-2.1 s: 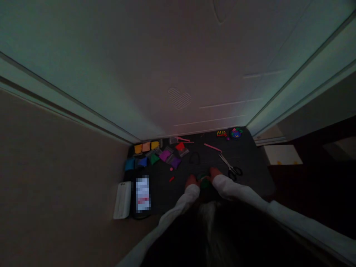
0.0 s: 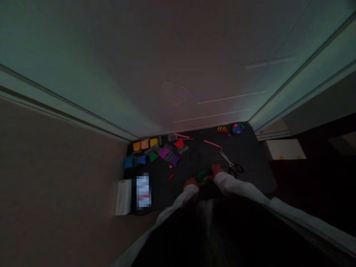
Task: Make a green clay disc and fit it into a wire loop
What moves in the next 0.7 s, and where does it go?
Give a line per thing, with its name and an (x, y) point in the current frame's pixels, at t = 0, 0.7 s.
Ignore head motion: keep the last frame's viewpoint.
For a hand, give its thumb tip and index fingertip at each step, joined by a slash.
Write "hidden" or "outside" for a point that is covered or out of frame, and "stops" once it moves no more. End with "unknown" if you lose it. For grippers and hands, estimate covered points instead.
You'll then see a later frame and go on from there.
right hand: (208, 179)/(211, 169) (209, 182)/(210, 180)

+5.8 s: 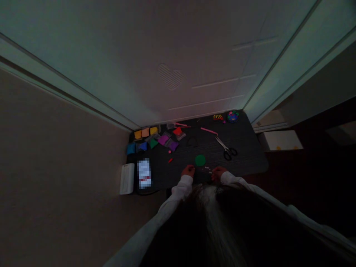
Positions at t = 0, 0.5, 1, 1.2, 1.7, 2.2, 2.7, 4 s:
green clay disc: (200, 160) (200, 160) (192, 154) (193, 151) (185, 157) (197, 161) (194, 163) (194, 163)
clear plastic protractor: hidden (201, 169) (200, 160) (202, 158) (213, 159) (214, 158) (198, 164) (195, 163)
left hand: (195, 168)/(194, 167) (193, 169)/(193, 167) (190, 154)/(190, 153) (193, 151)/(192, 149) (189, 160)/(184, 155) (200, 165)/(195, 158) (187, 165)/(186, 164) (195, 169)/(189, 167)

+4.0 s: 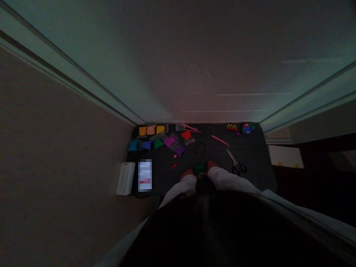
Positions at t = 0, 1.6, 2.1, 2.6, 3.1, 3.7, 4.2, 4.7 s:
left hand: (200, 178)/(192, 174) (198, 171)/(193, 170) (199, 173)/(193, 170) (198, 172)/(194, 170) (196, 173)/(194, 172) (196, 180)/(197, 182) (199, 187)/(203, 179) (202, 183)/(204, 177)
right hand: (202, 175)/(208, 165) (203, 170)/(209, 162) (203, 169)/(205, 164) (203, 171)/(207, 164) (205, 168)/(209, 167) (205, 165)/(205, 164) (200, 168)/(201, 159) (200, 169)/(203, 160)

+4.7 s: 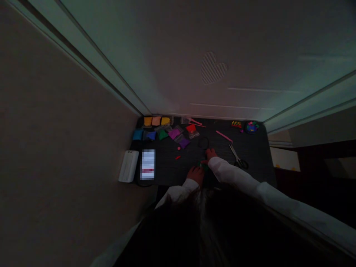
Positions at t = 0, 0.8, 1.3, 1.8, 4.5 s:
clear plastic protractor: (203, 164) (201, 165) (207, 166) (206, 166) (217, 163)
left hand: (203, 177)/(206, 171) (202, 180)/(206, 172) (197, 167)/(196, 170) (203, 163)/(201, 162) (192, 169)/(191, 169)
right hand: (202, 163)/(205, 155) (202, 159)/(203, 157) (213, 168)/(214, 168) (204, 173)/(205, 178) (224, 166)/(224, 165)

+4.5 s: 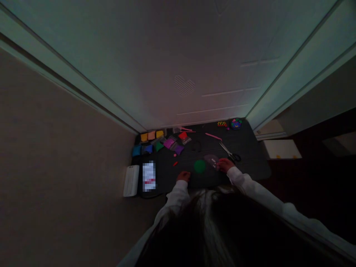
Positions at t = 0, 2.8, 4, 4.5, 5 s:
clear plastic protractor: (211, 161) (204, 177) (205, 173) (200, 171) (204, 164)
left hand: (190, 172)/(190, 172) (199, 176)/(198, 177) unknown
right hand: (218, 163)/(218, 161) (210, 174)/(211, 175) (210, 169)/(211, 169) (207, 166)/(206, 168) (211, 163)/(212, 166)

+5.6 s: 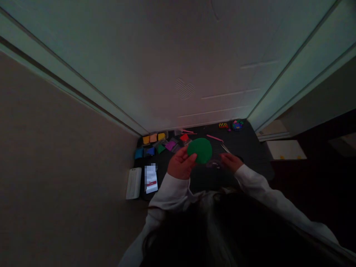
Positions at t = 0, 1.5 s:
right hand: (222, 157)/(220, 157) (213, 161)/(213, 161)

